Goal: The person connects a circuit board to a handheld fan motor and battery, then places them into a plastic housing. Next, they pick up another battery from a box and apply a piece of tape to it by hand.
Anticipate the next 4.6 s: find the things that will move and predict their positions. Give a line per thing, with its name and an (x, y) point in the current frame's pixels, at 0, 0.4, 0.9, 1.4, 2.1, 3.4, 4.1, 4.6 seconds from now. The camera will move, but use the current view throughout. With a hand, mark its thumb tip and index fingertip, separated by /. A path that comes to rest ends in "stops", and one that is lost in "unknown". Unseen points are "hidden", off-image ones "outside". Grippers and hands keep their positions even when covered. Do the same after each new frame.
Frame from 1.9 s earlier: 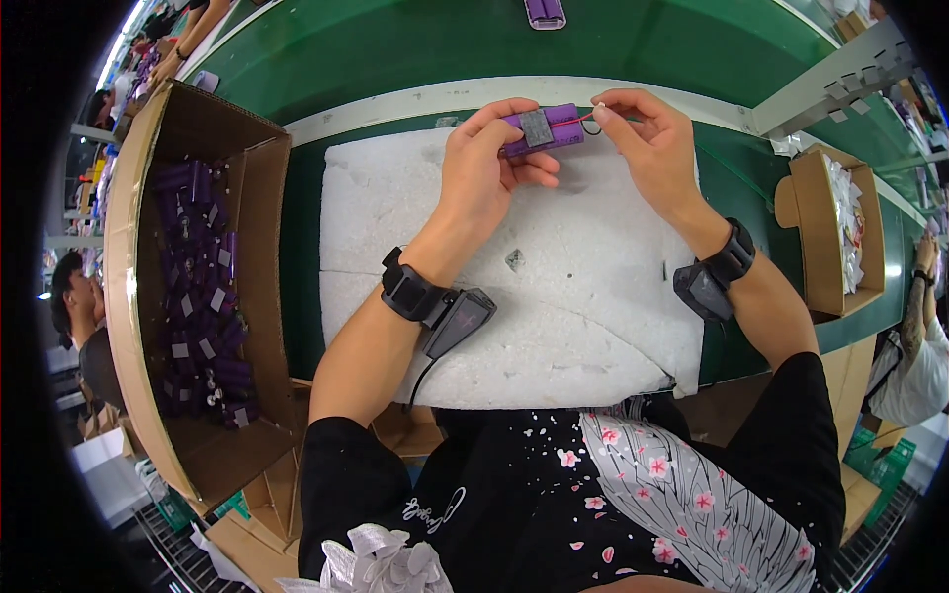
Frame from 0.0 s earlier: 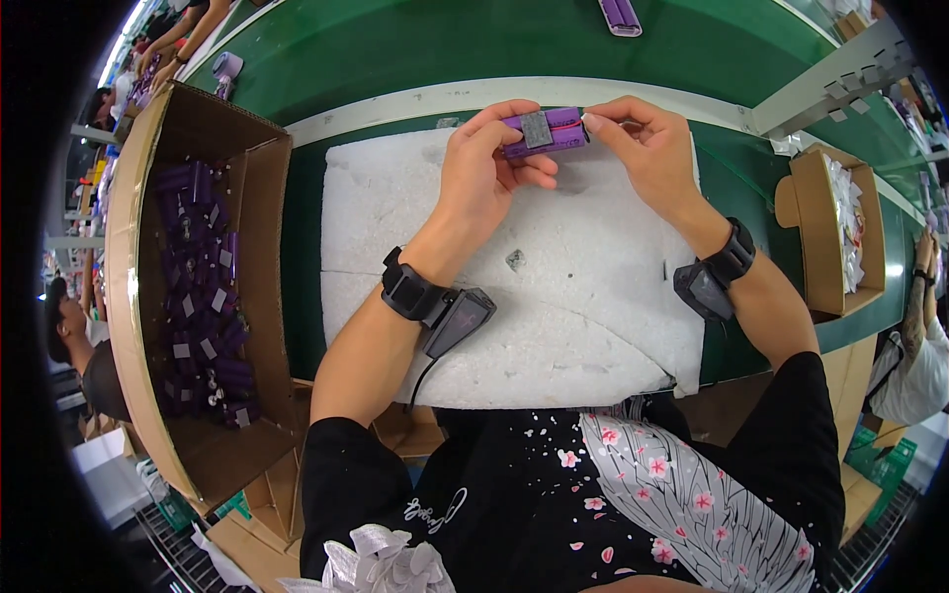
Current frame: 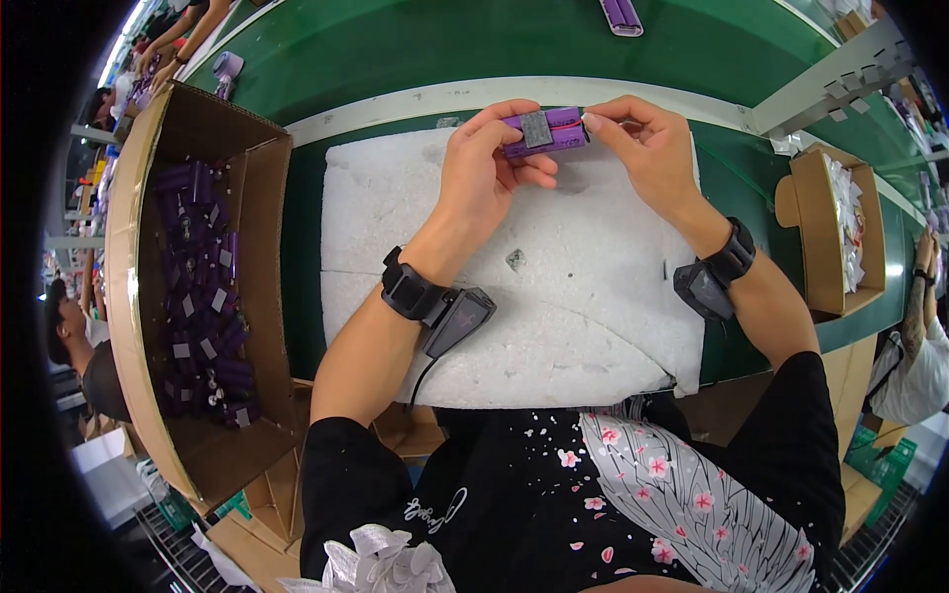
right hand: (591, 122)/(586, 115) (589, 126)/(586, 115) (591, 125)/(583, 108) (599, 113)/(593, 107) (631, 94)/(622, 90) (596, 123)/(594, 110) (592, 128)/(593, 124) (583, 142)/(582, 139)

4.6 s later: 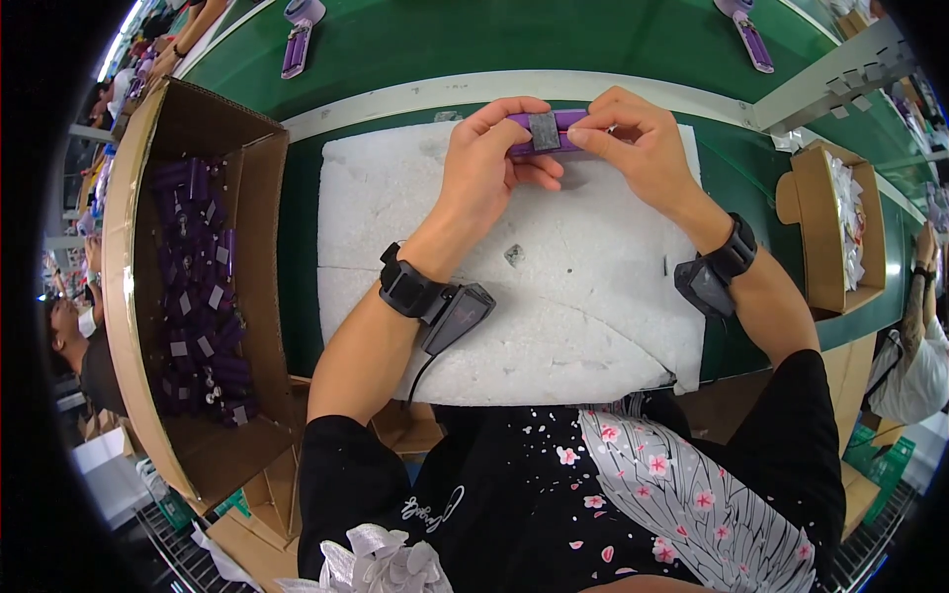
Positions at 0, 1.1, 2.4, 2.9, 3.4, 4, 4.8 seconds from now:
purple battery pack with grey tape and wires: (547, 132) (539, 124) (543, 123) (531, 120) (524, 130) (505, 126) (542, 123)
left hand: (519, 130)/(545, 111) (507, 126)/(536, 105) (508, 127)/(536, 103) (497, 124)/(524, 100) (490, 137)/(514, 111) (476, 132)/(495, 106) (515, 126)/(531, 99)
right hand: (581, 137)/(581, 134) (596, 117)/(592, 103) (593, 113)/(584, 106) (609, 97)/(601, 94) (621, 96)/(616, 94) (555, 116)/(564, 105) (595, 107)/(603, 91)

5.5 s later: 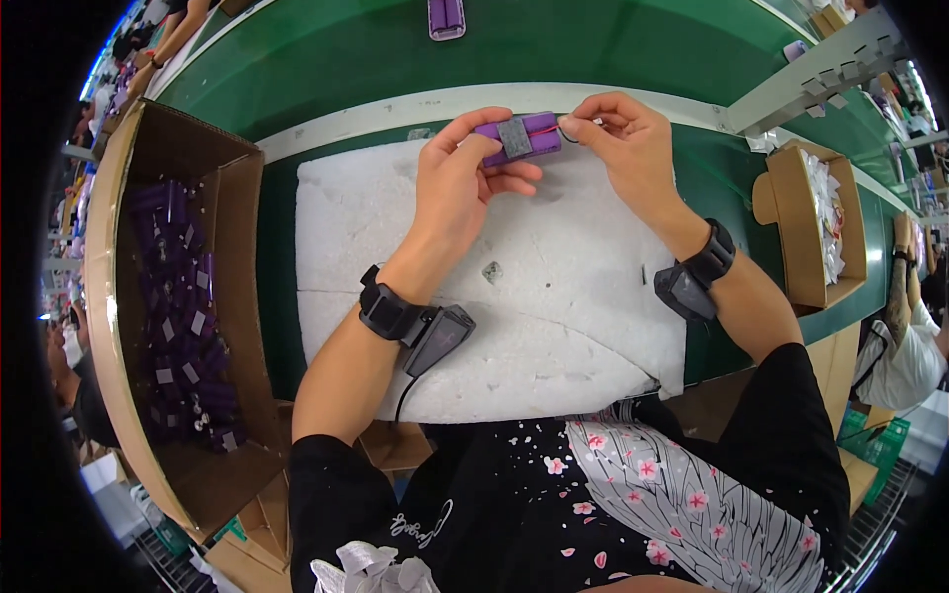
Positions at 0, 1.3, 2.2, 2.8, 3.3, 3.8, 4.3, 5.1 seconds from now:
right hand: (570, 124)/(574, 115) (573, 120)/(571, 116) (572, 120)/(562, 111) (566, 133)/(559, 123) (577, 114)/(571, 107) (604, 95)/(596, 91) (573, 121)/(573, 104) (565, 141)/(568, 134)

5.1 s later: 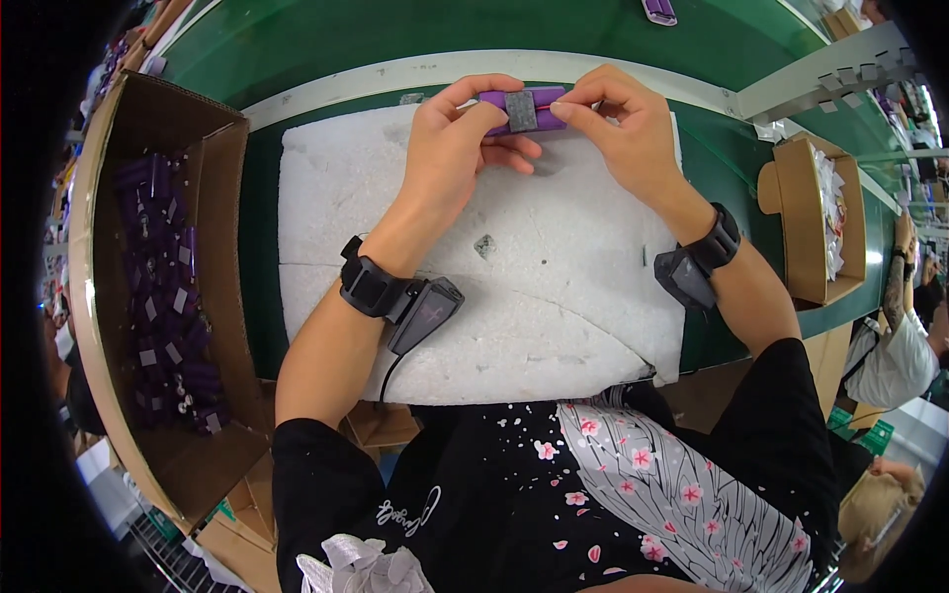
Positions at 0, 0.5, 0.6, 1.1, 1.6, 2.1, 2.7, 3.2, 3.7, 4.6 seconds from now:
purple battery pack with grey tape and wires: (523, 110) (510, 100) stops
left hand: (495, 109)/(519, 87) (478, 101)/(503, 77) stops
right hand: (564, 112)/(567, 105) (574, 89)/(573, 72) (573, 91)/(573, 76) (564, 101)/(556, 86) (573, 93)/(566, 80) (563, 107)/(551, 92) (566, 98)/(556, 84) (562, 98)/(562, 88) (587, 81)/(582, 76) (584, 80)/(578, 64)

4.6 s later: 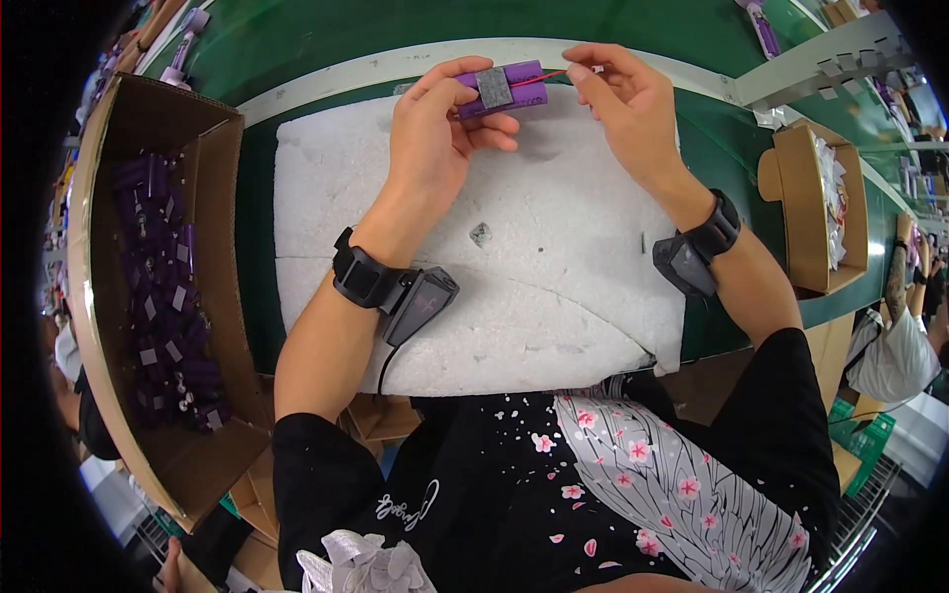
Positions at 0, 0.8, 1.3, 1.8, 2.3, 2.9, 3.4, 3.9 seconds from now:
purple battery pack with grey tape and wires: (500, 89) (502, 91) (513, 97) (505, 92) (547, 96) (525, 88) (565, 114) (579, 123)
lilac handheld fan housing: (184, 47) (184, 47) (184, 47) (184, 47) (184, 47) (184, 47) (184, 47) outside
left hand: (463, 92)/(492, 68) (470, 91)/(497, 70) (483, 95)/(510, 76) (476, 93)/(502, 72) (516, 95)/(537, 77) (504, 90)/(516, 68) (280, 22)/(225, 43) (269, 38)/(259, 38)
right hand: (578, 69)/(571, 54) (569, 80)/(573, 77) (556, 102)/(558, 99) (567, 81)/(562, 68) (595, 92)/(591, 86) (610, 54)/(579, 51) (576, 49)/(547, 69) (582, 48)/(546, 82)

